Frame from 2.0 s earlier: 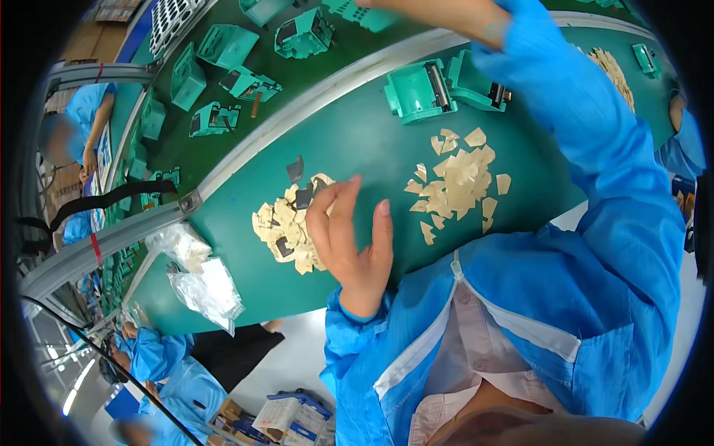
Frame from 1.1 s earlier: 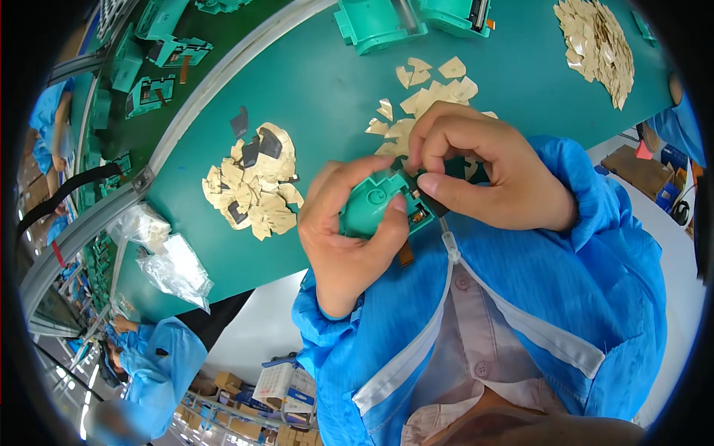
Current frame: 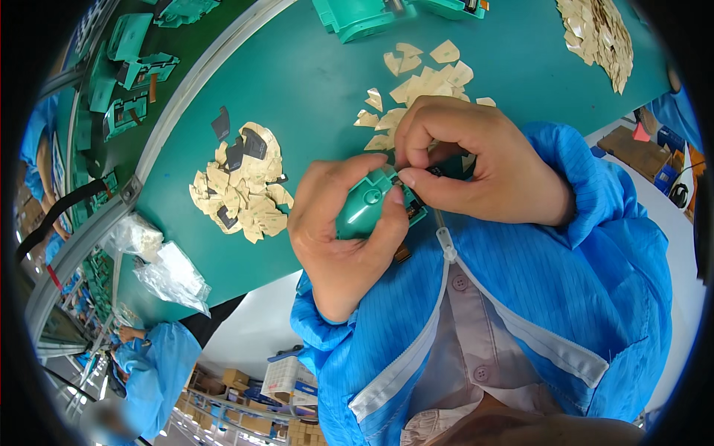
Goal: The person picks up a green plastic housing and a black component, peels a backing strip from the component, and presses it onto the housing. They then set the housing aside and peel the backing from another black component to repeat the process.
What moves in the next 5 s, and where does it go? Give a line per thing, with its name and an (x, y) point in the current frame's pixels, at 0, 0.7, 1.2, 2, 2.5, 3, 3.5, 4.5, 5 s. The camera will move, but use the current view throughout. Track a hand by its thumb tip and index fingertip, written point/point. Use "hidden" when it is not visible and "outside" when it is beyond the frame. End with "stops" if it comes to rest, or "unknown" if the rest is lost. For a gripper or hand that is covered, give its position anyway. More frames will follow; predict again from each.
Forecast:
green plastic housing: (377, 204) (378, 202) (377, 200) (394, 209) (393, 213) (393, 212) (389, 206) (387, 209) (344, 172)
black adhesive component: (430, 174) (430, 170) (430, 169) (412, 208) (408, 214) (408, 212) (404, 201) (392, 211) (336, 178)
left hand: (393, 190)/(379, 160) (399, 188)/(386, 159) (399, 188)/(383, 160) (391, 220)/(378, 180) (382, 233)/(375, 189) (385, 233)/(376, 189) (391, 224)/(375, 185) (370, 235)/(357, 192) (323, 223)/(265, 128)
right hand: (409, 180)/(420, 163) (411, 177)/(427, 160) (411, 177)/(430, 160) (415, 195)/(416, 189) (417, 198)/(424, 193) (415, 196)/(423, 191) (420, 196)/(420, 187) (407, 190)/(399, 147) (329, 174)/(369, 157)

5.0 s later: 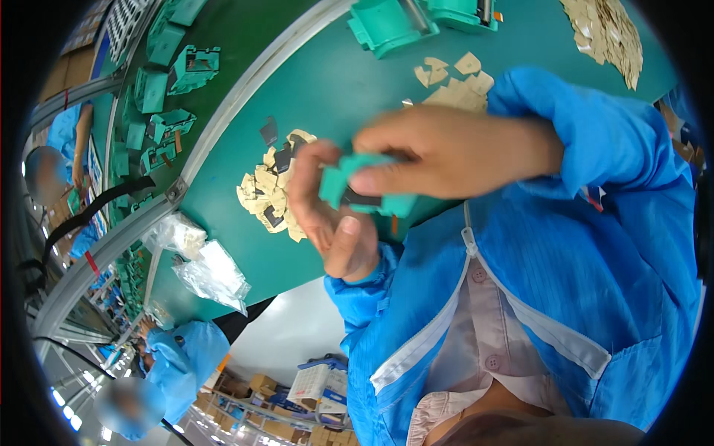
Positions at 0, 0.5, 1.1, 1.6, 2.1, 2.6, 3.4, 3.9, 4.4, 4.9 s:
green plastic housing: (368, 187) hidden hidden (160, 82) stops
black adhesive component: (298, 145) (313, 133) (329, 156) (319, 153) (311, 151) stops
black adhesive component: hidden hidden hidden (322, 143) (342, 163) (351, 158) (310, 180) (305, 176) (309, 169) (287, 188)
left hand: (353, 228)/(302, 153) (321, 145)/(294, 134) (343, 172)/(313, 145) (282, 182)/(268, 153) (350, 158)/(339, 145) (354, 168)/(346, 154) (327, 174)/(315, 162) (316, 177)/(305, 168) (322, 174)/(310, 165) (298, 178)/(286, 175)
right hand: (358, 189)/(387, 174) outside (346, 137)/(323, 131) (344, 133)/(353, 124) (386, 149)/(380, 130) (370, 161)/(368, 146) (336, 165)/(327, 155) (325, 142)/(318, 132) (335, 164)/(325, 156) (334, 129)/(336, 128)

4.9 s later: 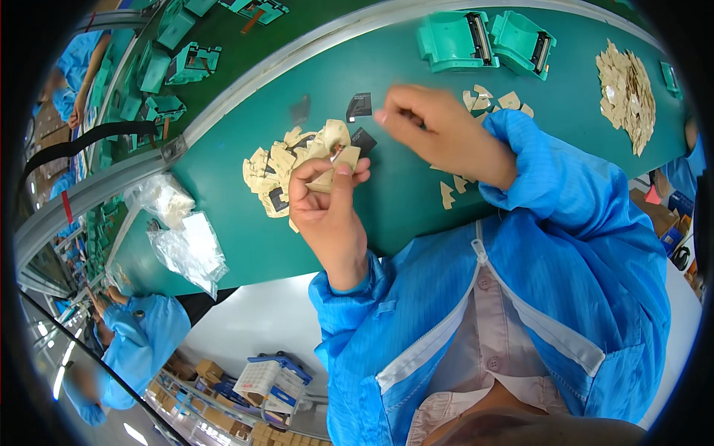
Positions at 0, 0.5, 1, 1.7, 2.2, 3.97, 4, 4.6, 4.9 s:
black adhesive component: (336, 169) (351, 189) stops
black adhesive component: hidden (363, 143) (387, 139) (395, 152) (403, 169) (424, 78) (430, 77) (479, 212) (476, 215)
beige backing strip: hidden (372, 144) (390, 137) (395, 138) (449, 128) hidden hidden hidden hidden
left hand: (346, 163)/(332, 157) (310, 175)/(298, 161) (386, 157)/(363, 133) (402, 159)/(373, 145) (395, 177)/(364, 157) (449, 209)/(440, 164) (452, 211)/(453, 178) (434, 186)/(449, 180) (443, 211)/(450, 184)
right hand: (391, 126)/(393, 126) (370, 137)/(356, 130) (421, 150)/(420, 135) (424, 161)/(428, 146) (456, 130)/(466, 119) (465, 181)/(436, 81) (467, 183)/(445, 86) (482, 204)/(495, 193) (481, 208)/(497, 199)

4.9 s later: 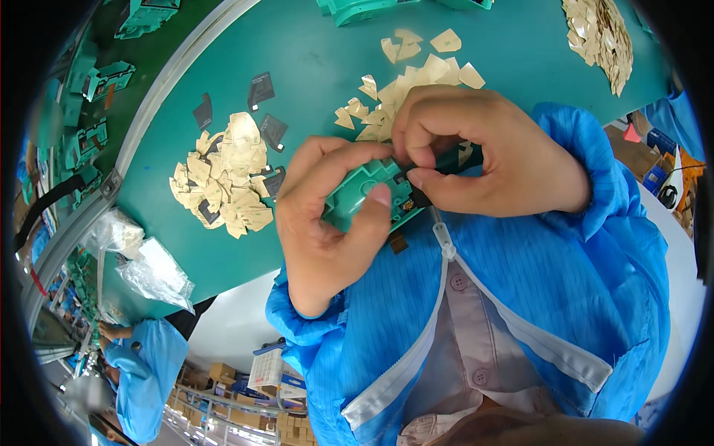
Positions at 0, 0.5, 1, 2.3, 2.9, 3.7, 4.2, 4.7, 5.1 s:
green plastic housing: (371, 198) (371, 197) (370, 199) (383, 206) (383, 194) (389, 200) (388, 195) (389, 197) (382, 191)
black adhesive component: (422, 190) (427, 169) (414, 179) (398, 209) (400, 203) (395, 209) (392, 201) (392, 203) (391, 193)
left hand: (379, 190)/(381, 155) (386, 193)/(382, 155) (384, 189)/(382, 156) (379, 220)/(339, 183) (382, 208)/(336, 176) (383, 222)/(332, 185) (381, 217)/(327, 179) (380, 220)/(326, 180) (378, 213)/(320, 179)
right hand: (427, 177)/(446, 165) (417, 180)/(432, 162) (412, 177)/(427, 163) (397, 199)/(408, 191) (402, 188)/(415, 177) (396, 197)/(406, 187) (399, 189)/(405, 184) (403, 193)/(404, 187) (395, 192)/(389, 171)

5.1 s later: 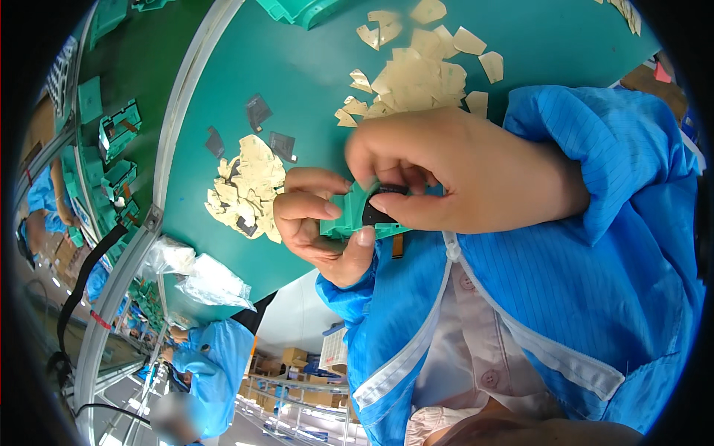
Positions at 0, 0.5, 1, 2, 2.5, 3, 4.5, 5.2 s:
green plastic housing: (366, 213) (349, 206) (113, 82) (106, 163) stops
black adhesive component: (383, 206) (335, 221) hidden hidden hidden hidden hidden hidden
black adhesive component: (258, 111) (258, 111) (258, 111) (297, 140) (335, 154) (340, 151) (304, 141) (339, 170)
beige backing strip: hidden hidden hidden (284, 155) (321, 169) (330, 161) (295, 137) (393, 91)
left hand: (374, 227)/(318, 205) (321, 262)/(284, 211) (285, 158)/(254, 150) (277, 177)/(281, 163) (338, 170)/(318, 153) (341, 164)/(325, 156) (301, 169)/(288, 158) (324, 191)/(313, 196)
right hand: (386, 206)/(377, 187) (334, 217)/(365, 193) (80, 100)/(105, 69) (318, 160)/(302, 141) (350, 154)/(325, 145) (356, 157)/(346, 149) (329, 153)/(323, 139) (364, 94)/(362, 89)

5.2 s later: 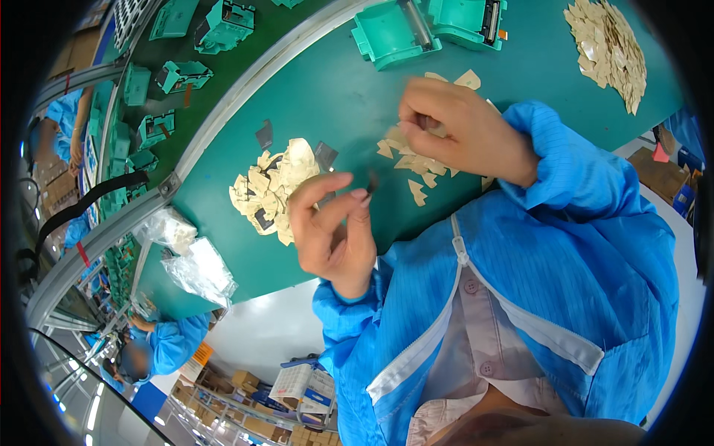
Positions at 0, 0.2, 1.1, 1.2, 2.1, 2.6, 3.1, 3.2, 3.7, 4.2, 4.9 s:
green plastic housing: hidden hidden outside outside (395, 219) (398, 216) (399, 215) (399, 215) (398, 213) (402, 215) (403, 224)
black adhesive component: (371, 184) (401, 201) outside outside (442, 204) (442, 199) (450, 194) (449, 195) (449, 194) (447, 188) (434, 213)
left hand: (363, 191)/(355, 190) (381, 204)/(356, 193) (330, 168)/(297, 147) (331, 172)/(297, 148) (402, 209)/(392, 175) (415, 213)/(405, 177) (415, 206)/(406, 175) (414, 208)/(406, 176) (417, 209)/(406, 176) (421, 205)/(412, 177) (413, 220)/(406, 191)
right hand: (411, 125)/(411, 121) (415, 152)/(406, 144) (282, 0)/outside outside (439, 189)/(447, 179) (435, 197)/(444, 184) (441, 198)/(453, 181) (438, 198)/(452, 183) (443, 192)/(455, 181) (446, 188)/(456, 179) (434, 210)/(440, 199)

